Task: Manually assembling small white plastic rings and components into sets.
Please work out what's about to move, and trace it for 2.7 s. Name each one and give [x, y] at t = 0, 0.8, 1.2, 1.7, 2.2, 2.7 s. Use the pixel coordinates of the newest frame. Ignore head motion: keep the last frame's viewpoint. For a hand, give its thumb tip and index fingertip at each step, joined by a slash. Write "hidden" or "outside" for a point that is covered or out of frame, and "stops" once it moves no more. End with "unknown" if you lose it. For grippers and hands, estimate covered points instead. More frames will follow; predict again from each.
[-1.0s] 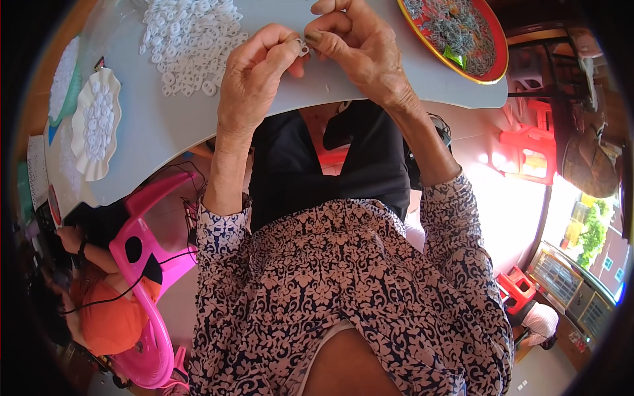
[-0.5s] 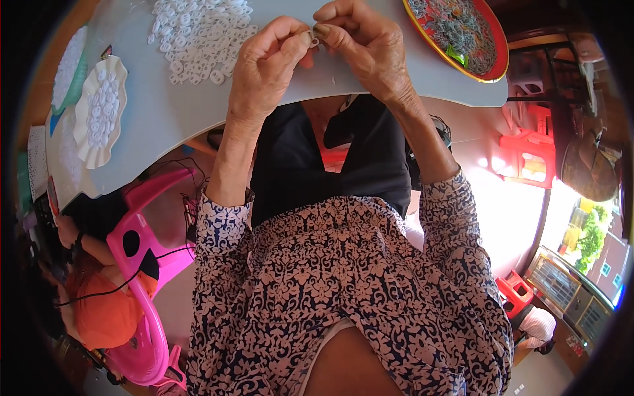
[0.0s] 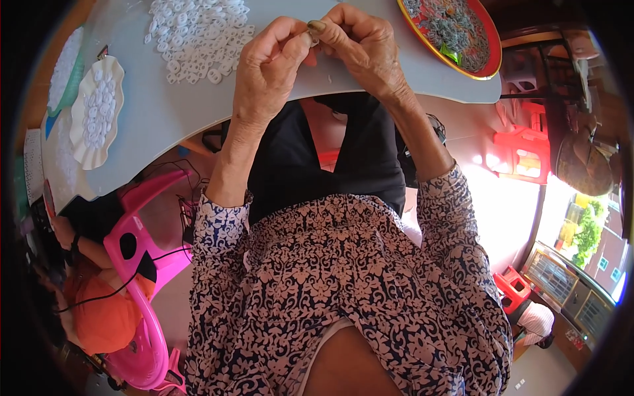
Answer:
small white plastic ring: [313, 39] [326, 30] [325, 30] [316, 36] [307, 40] [300, 33]
small white plastic ring: hidden hidden hidden [215, 77] [295, 26] [308, 25]
left hand: [311, 35]/[313, 38] [320, 30]/[324, 35] [221, 73]/[223, 52] [218, 84]/[212, 78] [286, 19]/[296, 24] [301, 17]/[295, 35]
right hand: [317, 25]/[318, 33] [325, 21]/[323, 30] [323, 26]/[322, 28] [317, 39]/[315, 34] [315, 37]/[309, 20] [313, 38]/[307, 11]

